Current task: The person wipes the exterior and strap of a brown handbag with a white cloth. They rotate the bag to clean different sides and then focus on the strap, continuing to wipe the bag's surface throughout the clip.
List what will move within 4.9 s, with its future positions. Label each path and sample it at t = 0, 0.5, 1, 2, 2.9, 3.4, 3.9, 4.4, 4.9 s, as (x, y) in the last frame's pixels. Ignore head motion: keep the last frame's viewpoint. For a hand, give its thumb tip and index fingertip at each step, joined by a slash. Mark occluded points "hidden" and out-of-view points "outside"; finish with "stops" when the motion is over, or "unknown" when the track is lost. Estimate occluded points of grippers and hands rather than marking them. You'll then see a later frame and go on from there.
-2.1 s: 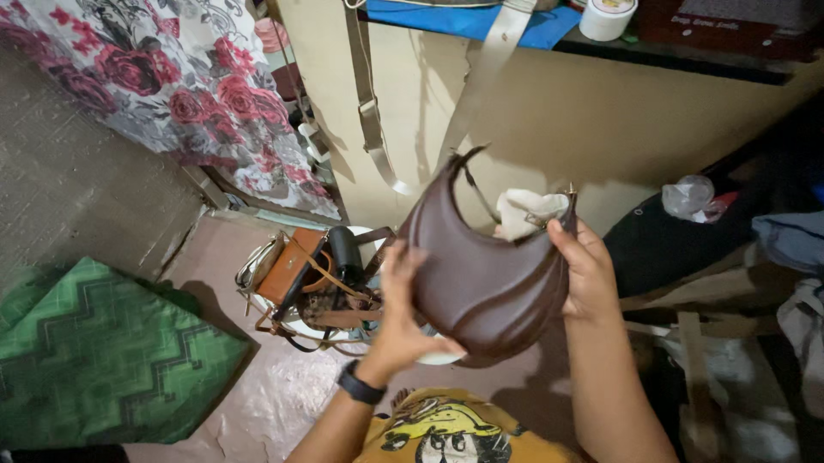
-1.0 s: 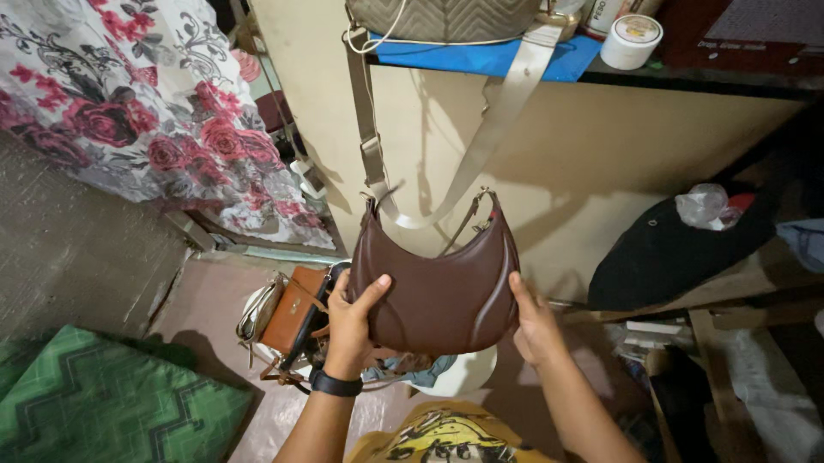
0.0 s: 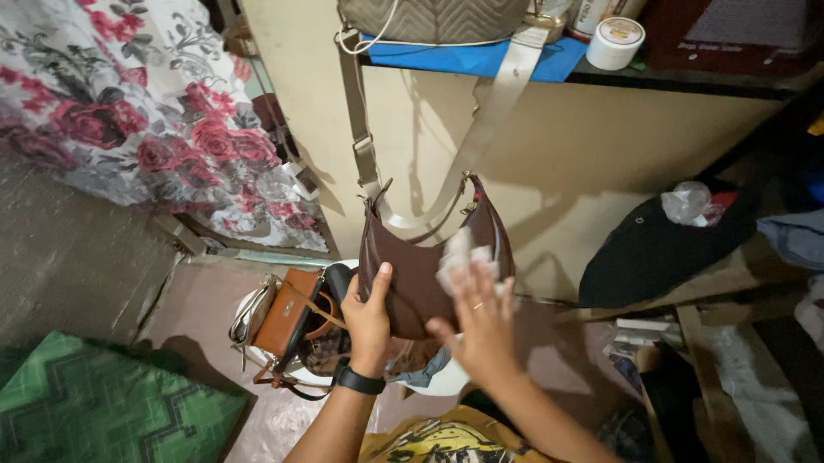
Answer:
brown handbag: (427, 280) (460, 277) (482, 286) (463, 296) (489, 298) (461, 292) (446, 298) (445, 305) (437, 287)
white cloth: (466, 264) (438, 279) (461, 280) (520, 212) (423, 249) (448, 297) (511, 214) (507, 238) (433, 318)
left hand: (382, 269)/(387, 267) (403, 275)/(407, 274) (428, 278)/(428, 274) (409, 294)/(408, 284) (408, 293)/(424, 295) (400, 300)/(396, 289) (396, 307)/(392, 291) (427, 333)/(418, 307) (394, 315)/(404, 298)
right hand: (429, 324)/(455, 269) (411, 361)/(430, 290) (434, 367)/(443, 292) (510, 266)/(525, 224) (421, 324)/(418, 261) (448, 386)/(435, 309) (494, 262)/(511, 215) (485, 282)/(494, 235) (437, 408)/(416, 338)

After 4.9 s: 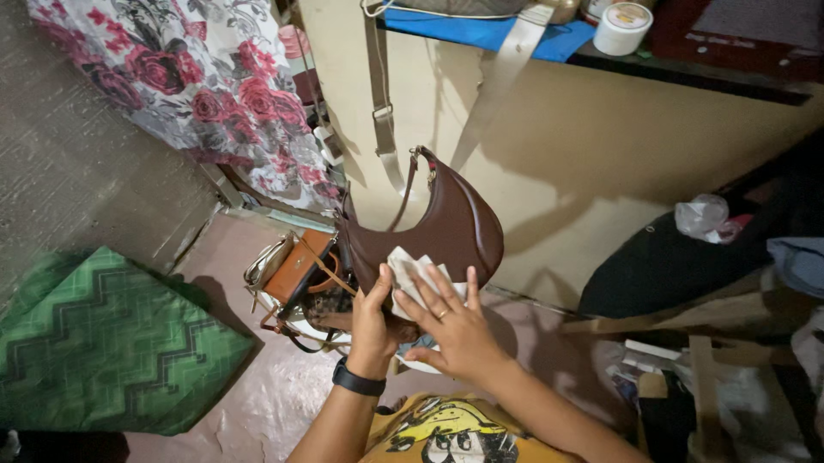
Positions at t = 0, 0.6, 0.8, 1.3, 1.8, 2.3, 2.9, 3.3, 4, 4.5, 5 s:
brown handbag: (427, 251) (381, 240) (379, 239) (395, 226) (363, 229) (323, 244) (320, 227) (330, 244) (353, 239) (367, 224) (355, 229)
white cloth: (417, 278) (453, 198) (448, 196) (441, 197) (372, 228) (352, 169) (299, 241) (367, 186) (423, 165) (354, 215) (389, 198)
left hand: (381, 267)/(395, 256) (350, 263)/(352, 238) (352, 260)/(354, 236) (363, 245)/(367, 229) (334, 263)/(336, 244) (302, 272)/(302, 263) (286, 265)/(289, 248) (300, 274)/(304, 256) (308, 239)/(321, 230) (312, 234)/(324, 228) (305, 236)/(317, 227)
right hand: (403, 359)/(397, 293) (422, 248)/(454, 198) (417, 249)/(448, 200) (405, 259)/(434, 199) (367, 304)/(362, 237) (343, 233)/(349, 173) (291, 324)/(290, 251) (346, 253)/(361, 190) (401, 214)/(422, 167) (322, 293)/(337, 227) (361, 260)/(376, 199)

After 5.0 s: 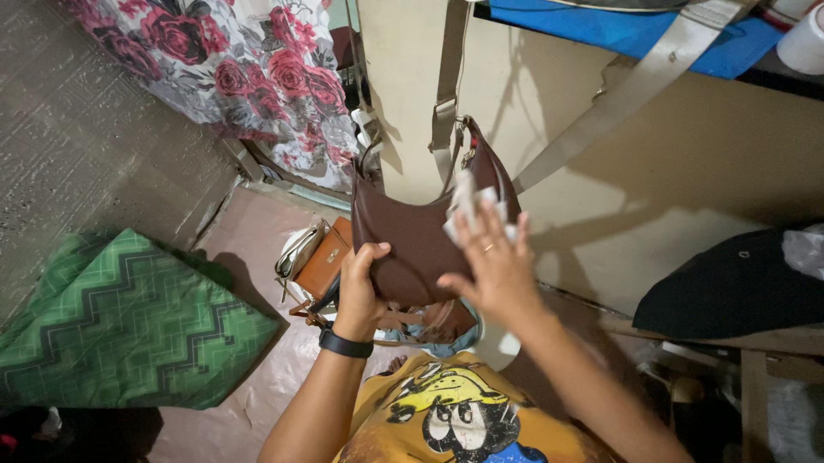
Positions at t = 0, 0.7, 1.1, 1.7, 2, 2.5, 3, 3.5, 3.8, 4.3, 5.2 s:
brown handbag: (431, 242) (428, 242) (437, 235) (420, 247) (423, 248) (428, 220) (427, 206) (424, 224) (423, 224) (435, 206) (427, 225)
white cloth: (474, 211) (467, 213) (392, 265) (474, 167) (476, 164) (414, 213) (422, 196) (492, 139) (484, 158) (392, 241) (494, 142)
left hand: (378, 248)/(388, 237) (377, 246)/(387, 238) (368, 234)/(378, 244) (363, 243)/(377, 242) (365, 244)/(384, 239) (359, 223)/(374, 217) (358, 209)/(371, 210) (365, 217)/(380, 217) (365, 215)/(386, 213) (360, 208)/(373, 211) (366, 219)/(384, 211)
right hand: (441, 279)/(458, 210) (431, 285)/(451, 211) (383, 359)/(379, 278) (448, 235)/(471, 168) (451, 233)/(474, 167) (395, 301)/(400, 222) (401, 280)/(404, 201) (461, 208)/(490, 139) (450, 228)/(476, 156) (382, 334)/(380, 253) (471, 211)/(494, 139)

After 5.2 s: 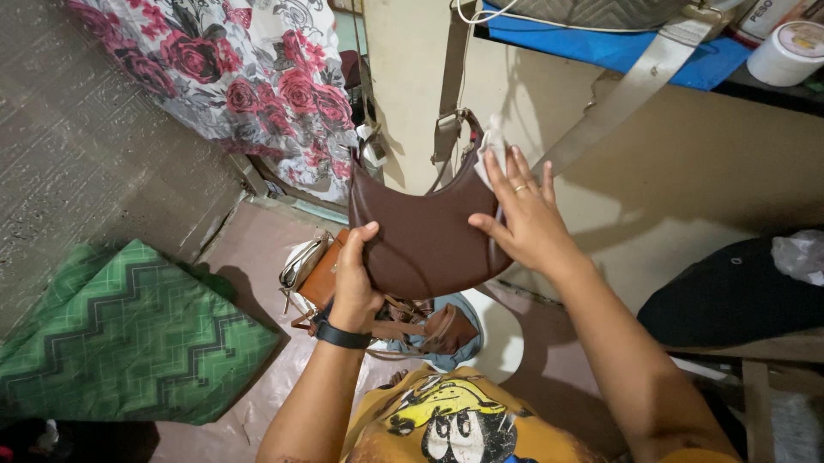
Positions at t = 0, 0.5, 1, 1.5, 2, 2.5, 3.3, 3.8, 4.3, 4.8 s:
brown handbag: (427, 234) (426, 215) (426, 229) (414, 239) (417, 230) (416, 225) (406, 241) (420, 219) (409, 247) (407, 250)
white cloth: (492, 154) (409, 246) (443, 209) (463, 159) (408, 225) (393, 238) (457, 168) (374, 258) (449, 175) (447, 163)
left hand: (368, 228)/(386, 220) (362, 217)/(372, 216) (364, 229)/(381, 224) (358, 235)/(371, 232) (351, 238)/(365, 229) (349, 237)/(363, 230) (347, 237)/(364, 229) (350, 222)/(356, 233) (356, 250)/(369, 246) (349, 250)/(365, 243)
right hand: (470, 220)/(492, 152) (392, 337)/(397, 258) (418, 280)/(424, 208) (442, 225)/(463, 159) (387, 306)/(391, 227) (378, 328)/(379, 247) (430, 235)/(454, 165) (365, 359)/(362, 273) (420, 247)/(432, 177) (434, 233)/(444, 167)

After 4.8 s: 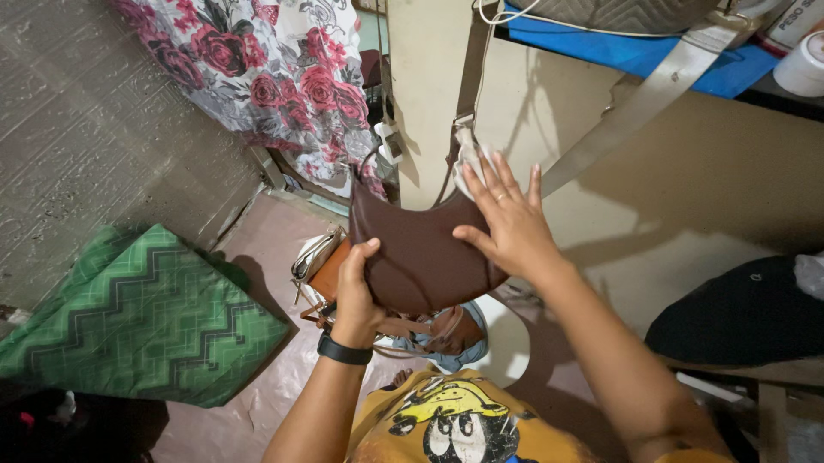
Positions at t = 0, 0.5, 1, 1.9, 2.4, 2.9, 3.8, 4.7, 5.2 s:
brown handbag: (425, 247) (416, 217) (402, 248) (409, 235) (442, 255) (399, 235) (438, 260) (404, 228) (409, 220)
white cloth: (470, 162) (403, 259) (463, 209) (460, 212) (441, 207) (423, 203) (472, 143) (481, 205) (429, 266)
left hand: (368, 244)/(384, 238) (352, 233)/(362, 229) (351, 255)/(365, 249) (366, 232)/(409, 223) (415, 244)/(457, 254) (397, 216)/(420, 192) (432, 235)/(467, 237) (374, 221)/(389, 212) (342, 211)/(377, 200)
right hand: (454, 232)/(467, 166) (386, 351)/(392, 273) (438, 277)/(460, 214) (446, 281)/(456, 246) (461, 219)/(446, 188) (435, 239)/(426, 209) (481, 173)/(453, 162) (451, 280)/(474, 218) (422, 335)/(417, 269)

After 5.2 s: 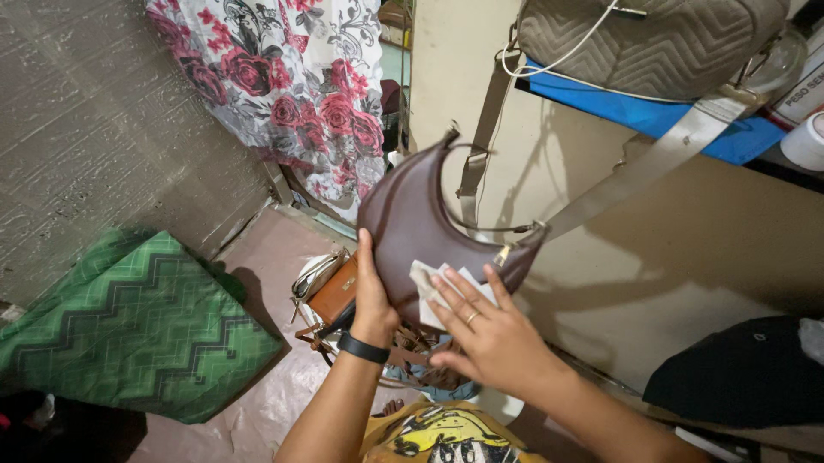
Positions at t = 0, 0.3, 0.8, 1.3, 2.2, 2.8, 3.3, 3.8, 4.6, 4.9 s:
brown handbag: (425, 244) (451, 253) (463, 276) (404, 236) (454, 277) (408, 237) (436, 248) (460, 277) (406, 245) (428, 252)
white cloth: (444, 291) (432, 255) (460, 180) (451, 270) (463, 175) (444, 276) (427, 253) (481, 168) (478, 252) (422, 284)
left hand: (361, 231)/(394, 223) (394, 242)/(421, 238) (401, 244)/(420, 239) (347, 222)/(374, 216) (391, 245)/(414, 240) (349, 228)/(374, 220) (375, 236)/(402, 228) (398, 247)/(419, 240) (343, 229)/(367, 221) (368, 237)/(390, 230)
right hand: (433, 359)/(433, 293) (421, 332)/(422, 254) (423, 246)/(448, 172) (435, 363)/(432, 277) (422, 244)/(449, 171) (433, 362)/(430, 278) (411, 336)/(413, 257) (435, 236)/(466, 164) (462, 329)/(469, 252) (417, 361)/(416, 280)

